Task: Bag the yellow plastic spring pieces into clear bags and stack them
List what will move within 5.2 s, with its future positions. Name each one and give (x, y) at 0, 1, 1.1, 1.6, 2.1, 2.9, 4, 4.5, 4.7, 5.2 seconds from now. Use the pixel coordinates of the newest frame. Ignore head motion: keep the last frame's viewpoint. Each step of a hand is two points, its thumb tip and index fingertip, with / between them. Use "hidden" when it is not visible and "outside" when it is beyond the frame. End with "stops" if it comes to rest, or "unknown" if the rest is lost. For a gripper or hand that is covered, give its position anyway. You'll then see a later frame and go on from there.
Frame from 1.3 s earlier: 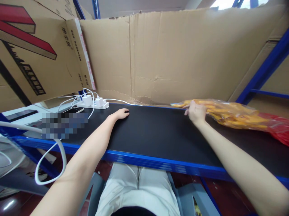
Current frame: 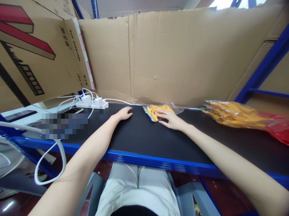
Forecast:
clear bag of yellow plastic springs: (160, 112) (155, 112) (154, 111) (155, 111) (154, 109) (153, 108) (153, 109) (153, 108) stops
left hand: (132, 114)/(132, 109) (143, 114)/(146, 116) (144, 114)/(146, 115) (148, 117)/(149, 115) (147, 112)/(148, 110) unknown
right hand: (161, 121)/(157, 115) (162, 119)/(157, 116) (160, 121)/(156, 113) (167, 116)/(160, 114) (168, 114)/(164, 114) (169, 110)/(168, 112) (166, 110)/(167, 112) (163, 107)/(167, 110) (163, 105)/(167, 108) (164, 103)/(165, 106)

